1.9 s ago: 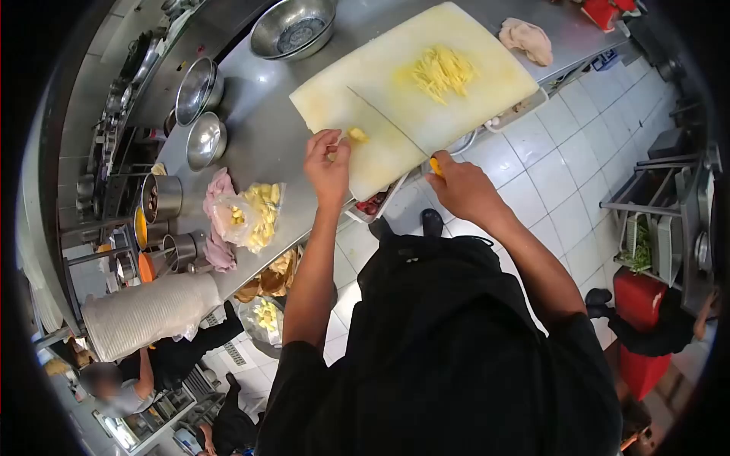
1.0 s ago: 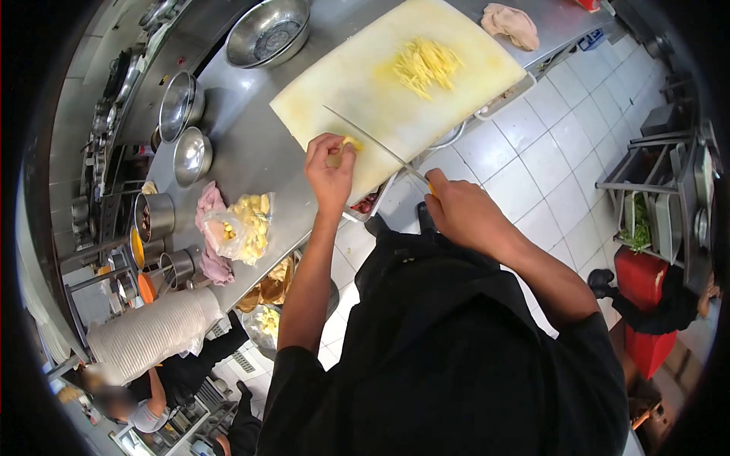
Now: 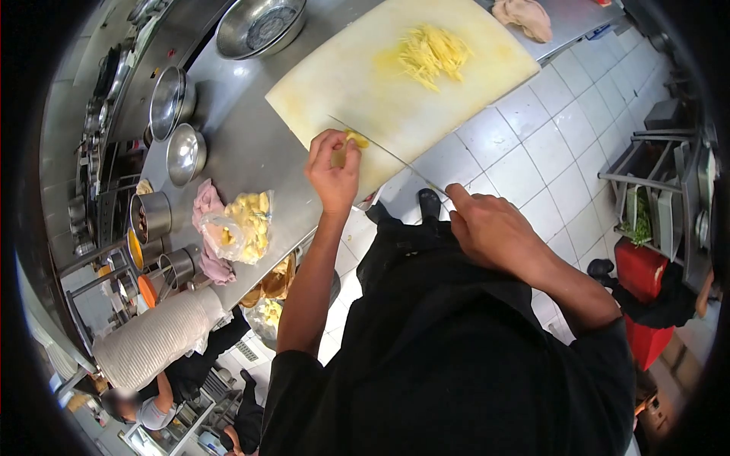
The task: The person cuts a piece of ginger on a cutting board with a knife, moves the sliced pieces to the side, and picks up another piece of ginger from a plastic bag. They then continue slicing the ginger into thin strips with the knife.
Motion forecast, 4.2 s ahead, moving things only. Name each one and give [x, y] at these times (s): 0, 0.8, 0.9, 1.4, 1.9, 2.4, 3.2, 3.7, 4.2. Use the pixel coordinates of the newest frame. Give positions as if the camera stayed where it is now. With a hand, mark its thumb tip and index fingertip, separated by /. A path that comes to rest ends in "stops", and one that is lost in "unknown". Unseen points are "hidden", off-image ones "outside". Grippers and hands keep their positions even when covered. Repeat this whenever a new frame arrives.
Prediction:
right hand: [458, 215]/[463, 208] [463, 215]/[463, 201] [463, 215]/[463, 201] [449, 208]/[452, 196] [455, 208]/[458, 194] [457, 213]/[459, 197] [448, 208]/[454, 195] [449, 208]/[457, 201] [446, 205]/[453, 195]

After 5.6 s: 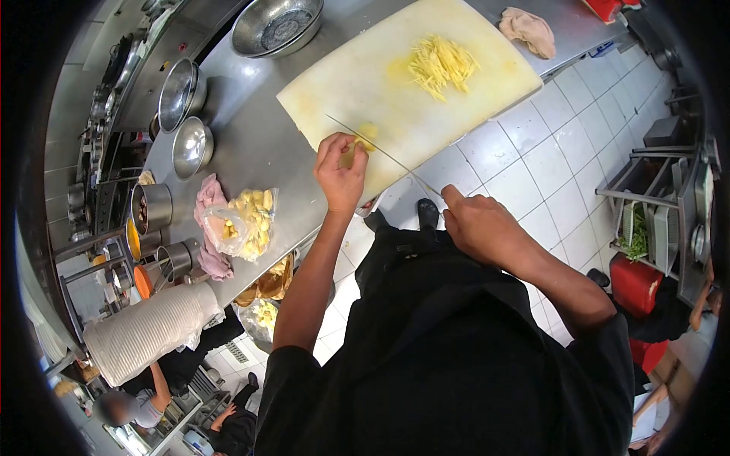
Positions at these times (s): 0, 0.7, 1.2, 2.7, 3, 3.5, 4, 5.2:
large knife with orange handle: [412, 173] [406, 167] [407, 168] [402, 164] [402, 166] [400, 165] [401, 161] [394, 163]
right hand: [450, 214]/[456, 205] [441, 203]/[443, 194] [444, 210]/[452, 201] [437, 205]/[447, 198] [438, 205]/[447, 200] [435, 204]/[443, 196] [431, 196]/[436, 186] [430, 200]/[438, 193]

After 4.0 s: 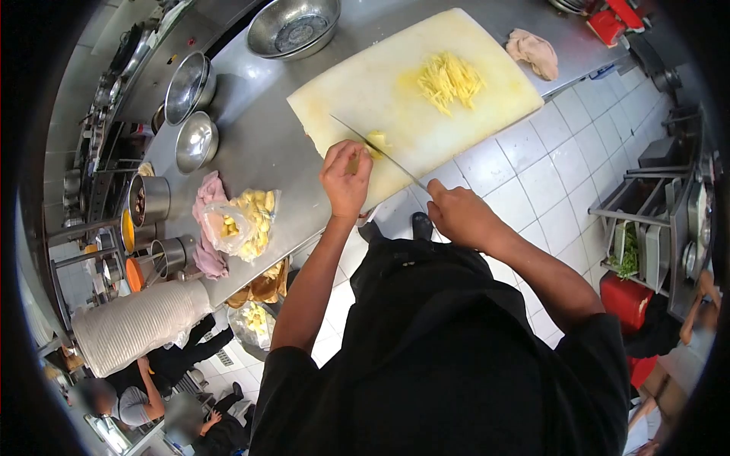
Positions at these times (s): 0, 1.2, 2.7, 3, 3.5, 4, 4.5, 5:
large knife with orange handle: [406, 171] [401, 172] [393, 165] [390, 164] [390, 162] [388, 161] [388, 153] [418, 182]
right hand: [434, 206]/[439, 197] [434, 210]/[441, 203] [424, 203]/[430, 189] [421, 202]/[429, 190] [420, 198]/[428, 188] [416, 192]/[421, 184] [413, 187]/[422, 178] [448, 220]/[457, 212]

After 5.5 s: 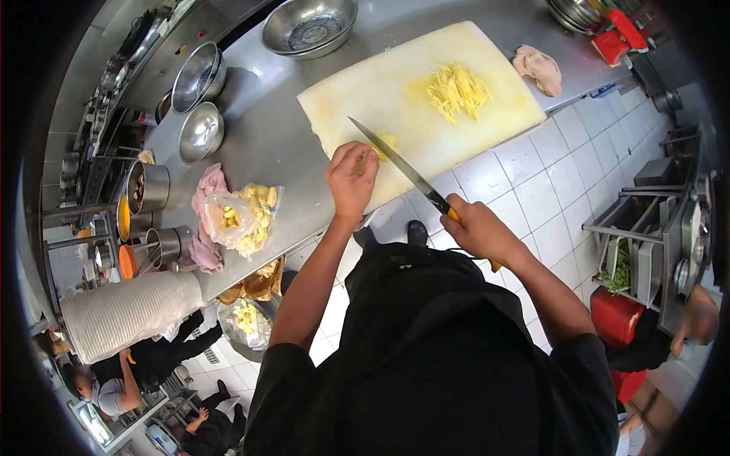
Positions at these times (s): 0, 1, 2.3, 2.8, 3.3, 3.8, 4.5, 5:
large knife with orange handle: [421, 182] [414, 179] [411, 175] [411, 177] [409, 176] [409, 175] [400, 168] [399, 168]
right hand: [444, 219]/[453, 214] [444, 218]/[452, 210] [440, 215]/[449, 207] [441, 216]/[449, 208] [436, 213]/[447, 206] [434, 208]/[440, 198] [428, 206]/[438, 196] [427, 203]/[435, 195]

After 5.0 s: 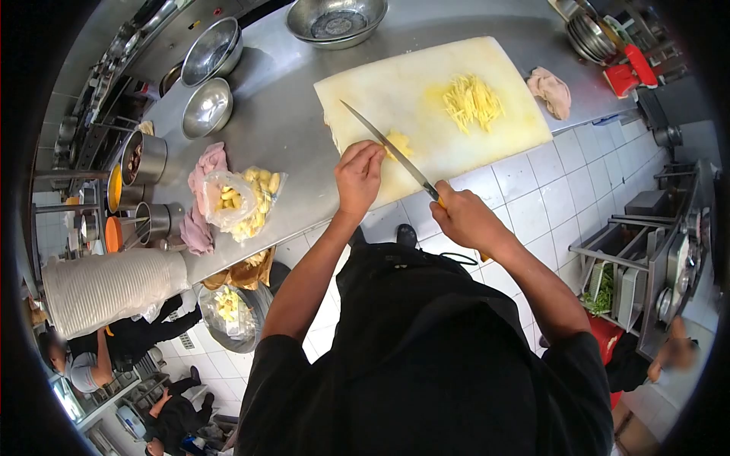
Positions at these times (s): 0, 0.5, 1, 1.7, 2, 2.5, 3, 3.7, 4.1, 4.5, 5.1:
large knife with orange handle: [412, 169] [414, 173] [419, 174] [407, 164] [407, 163] [406, 164] [405, 164] [407, 167] [407, 158] [403, 154] [399, 152]
right hand: [435, 207]/[444, 200] [432, 205]/[439, 196] [433, 202]/[443, 198] [423, 194]/[435, 190] [423, 194]/[435, 189] [423, 196]/[432, 189] [422, 193]/[430, 188] [419, 193]/[429, 186] [421, 188]/[433, 186] [415, 184]/[428, 181] [412, 182]/[423, 178]

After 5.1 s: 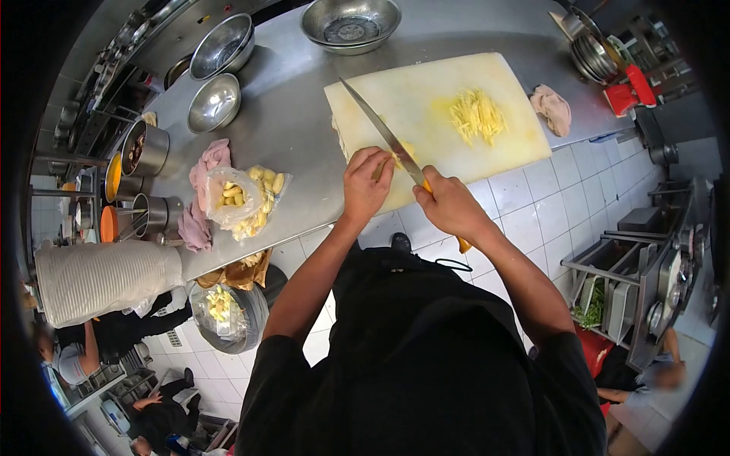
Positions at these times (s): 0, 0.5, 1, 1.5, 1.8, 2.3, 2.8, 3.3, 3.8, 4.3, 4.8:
large knife with orange handle: [407, 161] [406, 158] [407, 159] [404, 160] [403, 160] [403, 161] [400, 160] [404, 150] [421, 142] [417, 144] [423, 147]
right hand: [418, 190]/[429, 186] [418, 189]/[428, 186] [419, 189]/[430, 186] [417, 188]/[429, 187] [415, 188]/[427, 185] [414, 188]/[423, 184] [411, 186]/[419, 182] [416, 178]/[425, 175] [427, 170]/[429, 176] stops

